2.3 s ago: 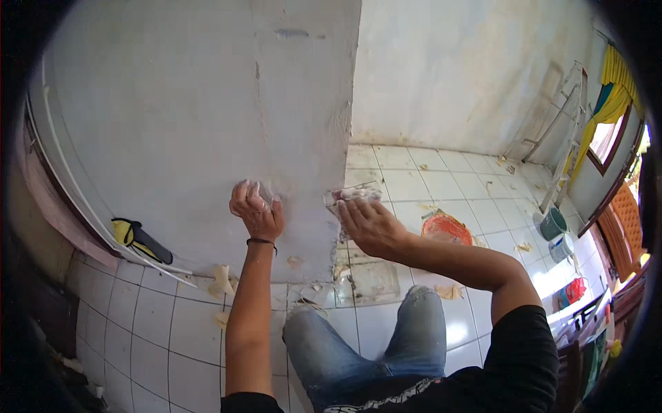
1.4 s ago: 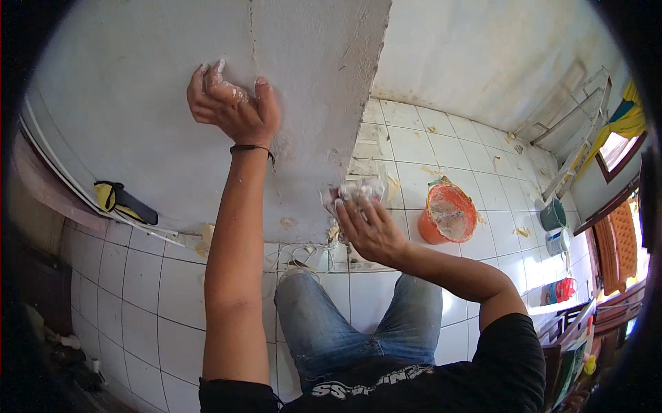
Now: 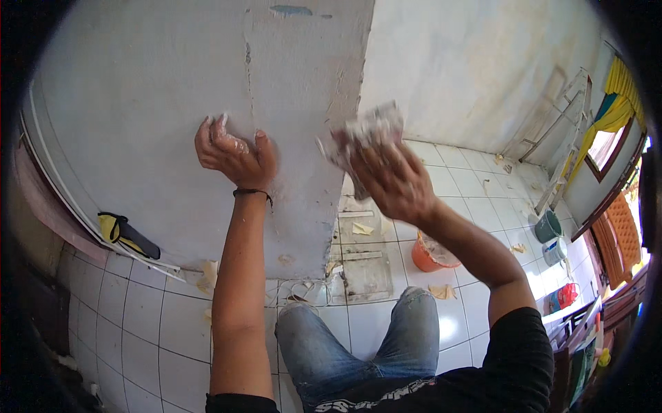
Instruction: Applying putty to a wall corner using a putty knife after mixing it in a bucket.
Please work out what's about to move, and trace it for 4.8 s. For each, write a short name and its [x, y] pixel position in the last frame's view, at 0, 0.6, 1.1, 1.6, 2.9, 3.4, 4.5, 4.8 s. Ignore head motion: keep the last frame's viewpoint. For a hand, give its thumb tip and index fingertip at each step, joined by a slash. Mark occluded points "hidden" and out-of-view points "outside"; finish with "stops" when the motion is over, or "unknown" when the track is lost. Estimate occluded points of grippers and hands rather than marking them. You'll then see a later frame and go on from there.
flat putty-smeared scraper sheet: [362, 136] [351, 190] [347, 146] [356, 185] [351, 241] [345, 204] [358, 127] [346, 54]
left hand: [262, 129]/[223, 116] [260, 130]/[225, 118] [250, 132]/[214, 122] [244, 132]/[202, 123] [255, 130]/[217, 118] [260, 132]/[223, 119] stops
right hand: [367, 181]/[354, 152] [355, 227]/[344, 200] [344, 167]/[350, 134] [354, 204]/[358, 176] [356, 264]/[347, 243] [352, 235]/[340, 215] [373, 172]/[358, 142] [363, 104]/[347, 67]

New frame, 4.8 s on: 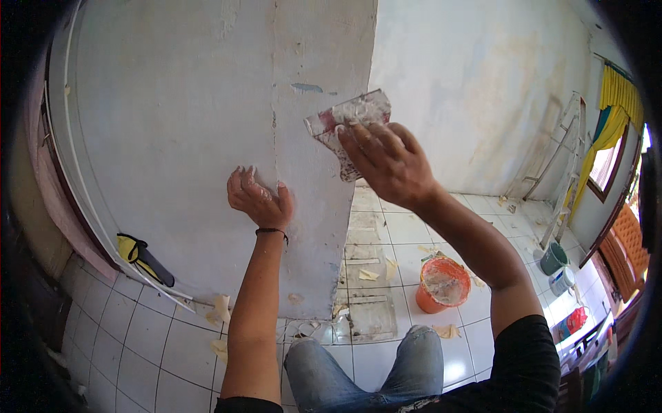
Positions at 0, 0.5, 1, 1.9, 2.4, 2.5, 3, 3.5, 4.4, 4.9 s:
flat putty-smeared scraper sheet: [350, 122] [356, 270] [360, 323] [355, 350] [342, 350] [346, 350] [350, 350] [359, 344] [372, 318] [338, 329]
narrow putty knife with handle: [450, 277] [450, 277] [450, 277] [428, 303] [431, 303] [436, 303] [435, 305] [435, 308] [431, 314] [365, 328]
left hand: [280, 182]/[252, 167] [280, 203]/[256, 181] [358, 328]/[359, 332] [346, 352]/[343, 352] [331, 352]/[329, 351] [335, 353]/[333, 351] [339, 352]/[337, 351] [346, 346]/[345, 344] [356, 314]/[361, 306] [333, 337]/[328, 334]
right hand: [363, 161]/[350, 133] [360, 290]/[356, 277] [369, 335]/[369, 330] [421, 315]/[426, 313] [425, 315]/[426, 311] [431, 316]/[432, 312] [412, 330]/[412, 330] [439, 317]/[433, 313] [441, 320]/[438, 325] [367, 334]/[372, 326]

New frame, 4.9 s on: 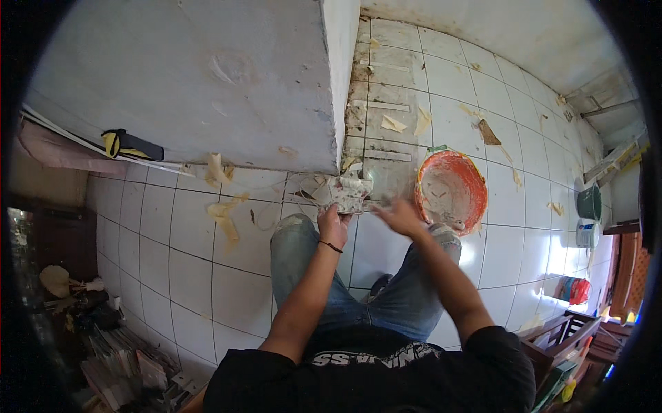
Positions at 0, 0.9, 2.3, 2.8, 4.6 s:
flat putty-smeared scraper sheet: [344, 193] [338, 159] [370, 133] [341, 137] [349, 131]
narrow putty knife with handle: [370, 206] hidden hidden [452, 217] [452, 217]
left hand: [336, 204]/[333, 197] outside outside outside/[115, 12] outside
right hand: [376, 208]/[385, 197] [360, 172]/[348, 162] [392, 124]/[387, 127] [350, 124]/[353, 135] [354, 162]/[343, 148]

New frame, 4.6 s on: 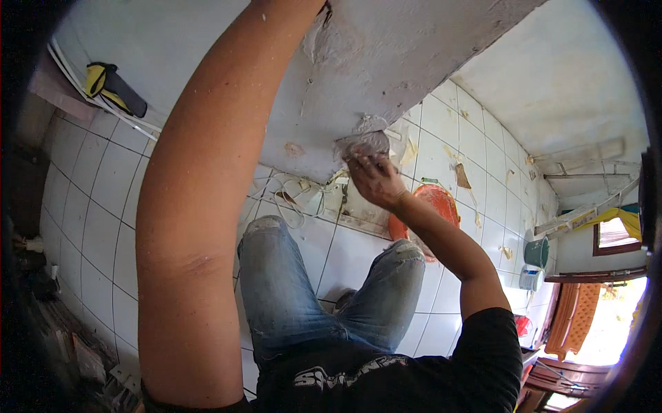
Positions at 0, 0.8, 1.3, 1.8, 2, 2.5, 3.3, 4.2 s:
flat putty-smeared scraper sheet: [363, 147] [440, 95] [353, 170] [329, 199] [316, 188] [371, 166] [407, 193] [403, 220]
narrow putty knife with handle: [431, 246] [431, 246] [431, 246] [431, 246] [431, 246] [431, 246] [406, 236] [435, 220]
right hand: [359, 178]/[352, 162] [415, 136]/[428, 100] [334, 193]/[339, 173] [335, 202]/[334, 199] [322, 188]/[324, 181] [376, 183]/[382, 164] [409, 244]/[410, 242] [435, 237]/[434, 236]

